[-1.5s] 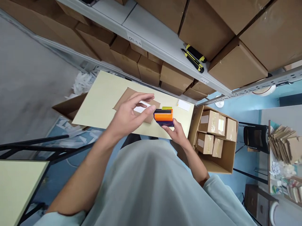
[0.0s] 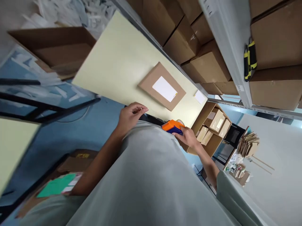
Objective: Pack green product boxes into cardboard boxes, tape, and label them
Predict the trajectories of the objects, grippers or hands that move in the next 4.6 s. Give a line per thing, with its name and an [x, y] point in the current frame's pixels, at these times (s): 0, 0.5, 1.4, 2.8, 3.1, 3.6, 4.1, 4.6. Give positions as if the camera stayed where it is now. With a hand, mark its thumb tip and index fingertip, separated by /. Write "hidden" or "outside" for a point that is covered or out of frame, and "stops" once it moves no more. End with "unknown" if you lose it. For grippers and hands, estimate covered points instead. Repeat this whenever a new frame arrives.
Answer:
orange and blue tape dispenser: [173, 127] [186, 120] [183, 116] [174, 112] [171, 114] [159, 115] [182, 114] [167, 114]
small taped cardboard box: [162, 87] [162, 87] hidden [164, 89] [162, 91] [162, 89] [163, 92] [156, 95]
left hand: [148, 108]/[145, 110] [151, 101]/[147, 102] unknown
right hand: [172, 133]/[179, 135] [184, 124]/[187, 124] [181, 121]/[184, 121] [177, 118]/[178, 115] [175, 120]/[174, 117] [168, 122]/[163, 120] [184, 119]/[184, 120] [175, 121]/[171, 117]

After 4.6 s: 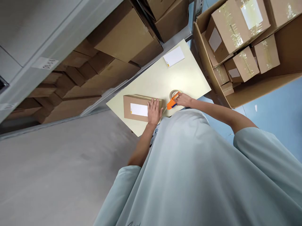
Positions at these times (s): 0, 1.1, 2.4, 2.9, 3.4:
orange and blue tape dispenser: [173, 100] [157, 76] outside stops
left hand: [162, 108]/[159, 99] [163, 109]/[163, 101] [136, 116]/[125, 116] [153, 116]/[150, 116] [153, 113]/[152, 115]
right hand: [178, 101]/[176, 100] [154, 83]/[158, 81] [151, 91]/[156, 84] [157, 109]/[160, 105] [148, 106]/[154, 98]

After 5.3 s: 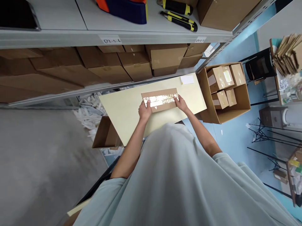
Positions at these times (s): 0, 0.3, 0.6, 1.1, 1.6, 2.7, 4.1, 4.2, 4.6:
white adhesive label: hidden hidden hidden hidden hidden [183, 80] [193, 78] [194, 79] [197, 80]
left hand: [149, 99]/[148, 101] [141, 96]/[137, 91] outside outside [153, 102]/[150, 103] [183, 86]/[181, 85] [188, 84]/[187, 79] [186, 87]/[186, 81] [186, 87]/[186, 82]
right hand: [173, 95]/[173, 94] [173, 93]/[177, 92] [175, 91]/[176, 88] [179, 94]/[180, 92] [171, 96]/[171, 93] [187, 81]/[186, 81] [196, 74]/[195, 77] [199, 77]/[198, 79] [200, 80]/[200, 82]

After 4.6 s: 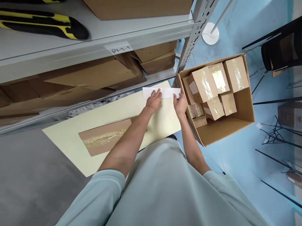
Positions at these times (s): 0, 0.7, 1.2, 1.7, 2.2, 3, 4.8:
white adhesive label: [171, 93] [169, 91] [171, 95] [152, 106] [106, 166] [6, 217] [12, 219]
left hand: [159, 102]/[161, 93] [159, 101]/[160, 92] [160, 101]/[160, 90] [152, 105]/[161, 107] [100, 171]/[107, 168] outside outside
right hand: [175, 94]/[178, 95] [173, 87]/[177, 83] [179, 92]/[177, 95] [156, 120]/[155, 120] [108, 164]/[114, 162] outside/[52, 196] outside/[42, 219]

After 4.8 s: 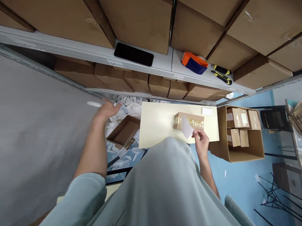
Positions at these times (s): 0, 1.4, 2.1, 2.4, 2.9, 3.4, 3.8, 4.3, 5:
small taped cardboard box: [189, 122] [189, 122] [186, 127] [182, 124] stops
white adhesive label: [187, 127] [212, 126] [204, 122] [196, 116] [189, 127] [188, 120] [189, 123] [186, 125] [184, 124]
left hand: [125, 102]/[117, 101] [180, 128]/[173, 118] [175, 125]/[171, 123] [172, 122]/[170, 121] [183, 122]/[184, 122] [183, 121]/[181, 122] [185, 125]/[181, 126] [178, 125]/[177, 126] [177, 125]/[177, 126]
right hand: [194, 130]/[193, 133] [213, 128]/[211, 130] [205, 124]/[204, 124] [199, 118]/[198, 119] [191, 127]/[192, 128] [197, 121]/[197, 115] [194, 124]/[192, 124] [193, 124]/[193, 128] [191, 124]/[191, 125]

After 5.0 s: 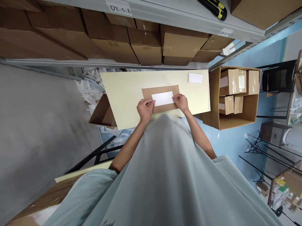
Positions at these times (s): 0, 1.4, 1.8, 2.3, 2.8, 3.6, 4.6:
small taped cardboard box: [161, 100] [161, 100] [161, 100] [161, 100] [169, 99] [203, 107] [226, 103]
white adhesive label: [163, 99] [163, 99] [163, 99] [163, 99] [168, 95] hidden [226, 97]
left hand: [154, 101]/[154, 102] [160, 104]/[157, 93] [163, 103]/[161, 92] [158, 114]/[155, 102] [161, 111]/[153, 104] [196, 106]/[189, 106] [231, 101]/[227, 92]
right hand: [173, 97]/[173, 99] [169, 97]/[171, 88] [167, 102]/[167, 93] [173, 101]/[176, 93] [182, 109]/[181, 101] [213, 107]/[213, 103] [223, 110]/[221, 110]

